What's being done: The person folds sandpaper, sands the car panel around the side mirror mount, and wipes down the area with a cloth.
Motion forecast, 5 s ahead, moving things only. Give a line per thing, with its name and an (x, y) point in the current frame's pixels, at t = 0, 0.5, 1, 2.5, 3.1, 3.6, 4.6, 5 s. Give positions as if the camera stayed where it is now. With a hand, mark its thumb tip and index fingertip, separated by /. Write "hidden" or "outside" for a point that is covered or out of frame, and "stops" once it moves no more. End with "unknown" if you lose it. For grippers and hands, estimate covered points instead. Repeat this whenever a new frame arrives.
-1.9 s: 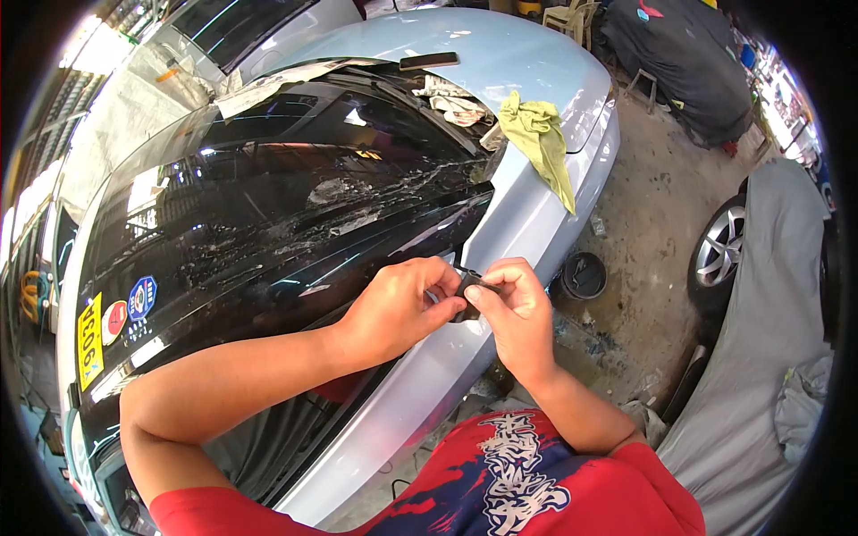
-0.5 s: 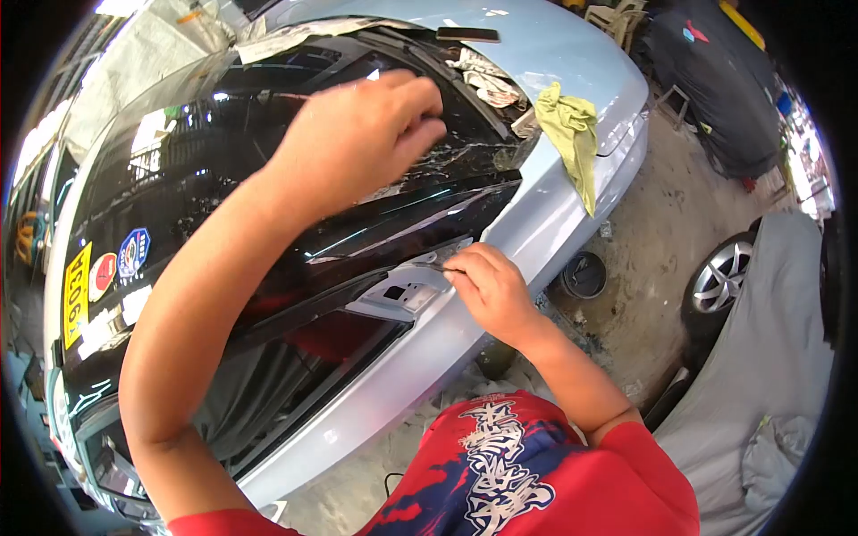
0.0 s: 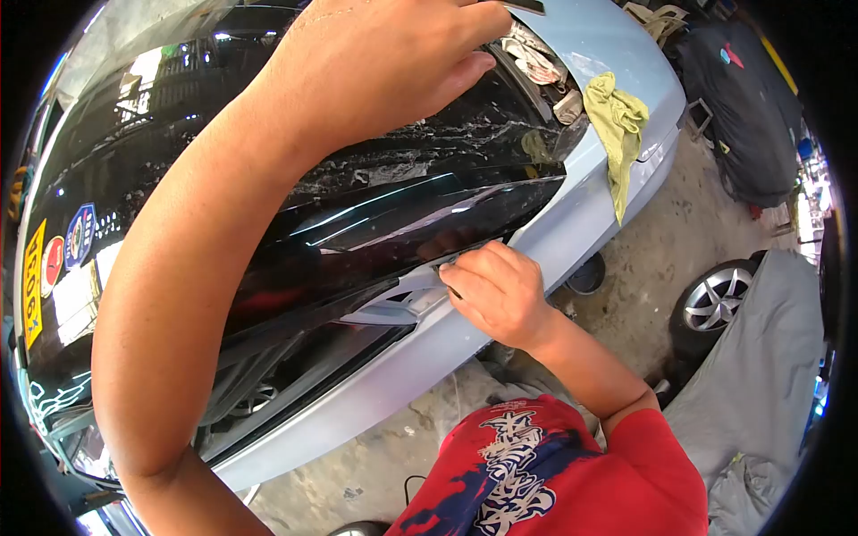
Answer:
folded dark sandpaper: (449, 281) (450, 288) (443, 287) (458, 284) (465, 310) (462, 298) (453, 301) (446, 300)
left hand: (475, 55)/(458, 32) (466, 49)/(444, 31) (467, 48)/(446, 34) (463, 47)/(439, 40) (472, 61)/(462, 36) (480, 77)/(489, 50) (487, 86)/(497, 60) (490, 94)/(499, 66)
right hand: (452, 285)/(447, 272) (457, 289)/(443, 272) (451, 292)/(440, 273) (456, 287)/(448, 272) (463, 280)/(452, 287) (462, 270)/(452, 281) stops

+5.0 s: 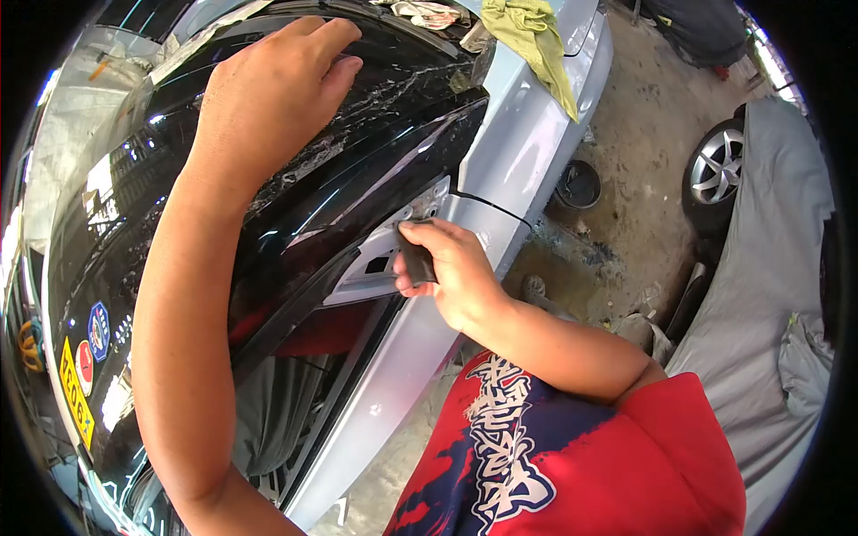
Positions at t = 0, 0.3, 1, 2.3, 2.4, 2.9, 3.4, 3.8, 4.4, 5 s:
folded dark sandpaper: (416, 253) (425, 254) (439, 255) (430, 249) (416, 253) (445, 249) (446, 231) (420, 236) (416, 241) (409, 242)
left hand: (351, 62)/(349, 36) (352, 60)/(351, 35) (352, 61)/(352, 36) (356, 64)/(355, 39) (359, 63)/(356, 40) (346, 66)/(340, 45) (322, 55)/(310, 34) (323, 55)/(316, 34) (327, 61)/(322, 38) (338, 60)/(335, 33)
right hand: (412, 224)/(405, 236) (417, 223)/(411, 236) (431, 225)/(428, 237) (420, 216)/(418, 232) (404, 222)/(403, 238) (430, 220)/(431, 233) (439, 236)/(438, 224) (425, 243)/(414, 223) stops

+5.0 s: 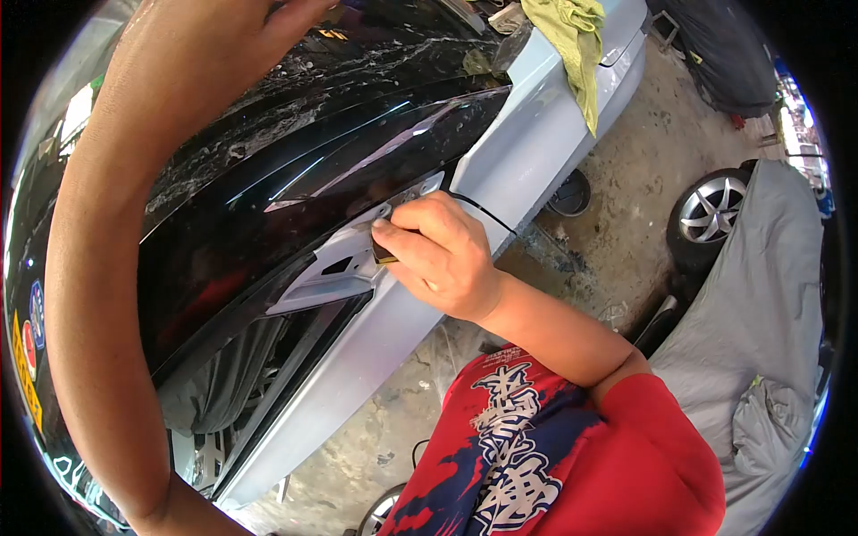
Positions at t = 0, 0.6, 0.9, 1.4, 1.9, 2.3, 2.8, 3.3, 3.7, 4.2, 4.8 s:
folded dark sandpaper: (382, 248) (427, 244) (441, 255) (394, 253) (380, 256) (370, 252) (407, 262) (382, 259) (418, 253) (386, 258) (374, 259)
left hand: outside outside outside (341, 7)/outside (361, 9)/outside (368, 16)/outside (368, 20)/outside stops
right hand: (393, 250)/(386, 231) (416, 248)/(417, 231) (410, 256)/(428, 229) (400, 261)/(394, 243) (383, 277)/(387, 235) (379, 280)/(383, 234) (401, 273)/(403, 234) (392, 279)/(394, 233) (420, 271)/(420, 231) (392, 278)/(390, 236) (381, 280)/(383, 233)

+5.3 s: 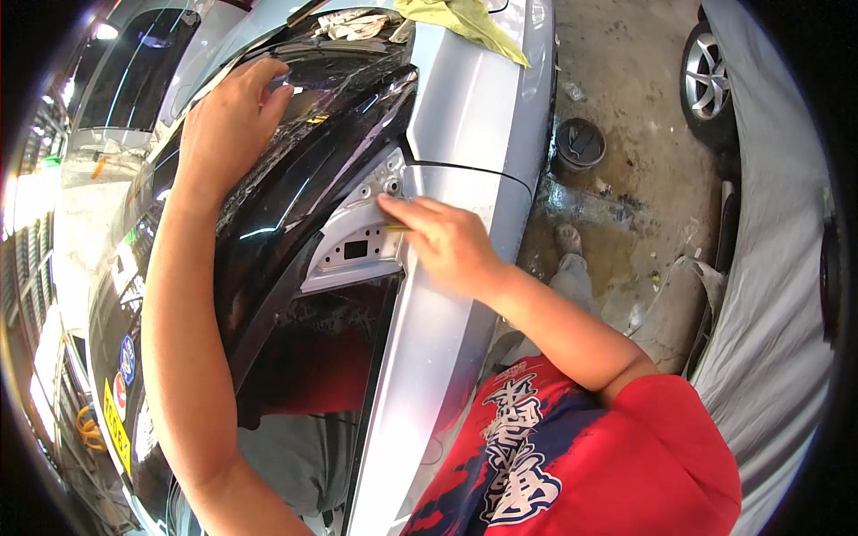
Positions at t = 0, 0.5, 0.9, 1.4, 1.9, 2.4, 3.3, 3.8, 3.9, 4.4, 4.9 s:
folded dark sandpaper: (394, 221) (359, 233) (397, 220) (377, 226) (408, 221) (354, 236) (384, 227) (391, 276) (367, 301) (394, 260) (492, 241)
left hand: (283, 90)/(280, 68) (306, 90)/(297, 77) (309, 90)/(296, 78) (307, 91)/(296, 80) (309, 91)/(298, 76) (307, 92)/(295, 78) (311, 94)/(299, 78) (304, 93)/(295, 76) (305, 90)/(294, 79) (302, 92)/(293, 78) (291, 80)/(278, 67)
right hand: (406, 230)/(384, 199) (391, 237)/(349, 208) (420, 224)/(377, 197) (399, 230)/(363, 202) (414, 228)/(392, 199) (380, 240)/(351, 211) (405, 233)/(373, 200) (395, 283)/(392, 266) (371, 310)/(375, 292) (397, 267)/(404, 255) (493, 245)/(475, 225)

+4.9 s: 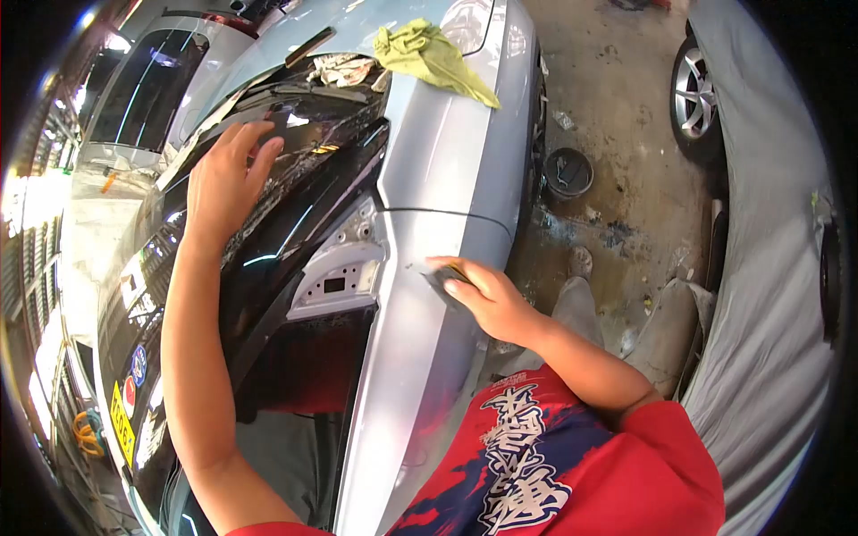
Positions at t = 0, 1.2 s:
folded dark sandpaper: (449, 279) (626, 122)
yellow-green cloth: (429, 58) (422, 210)
left hand: (276, 144)/(267, 130) (418, 214)/(374, 219)
right hand: (449, 282)/(436, 264) (630, 122)/(627, 129)

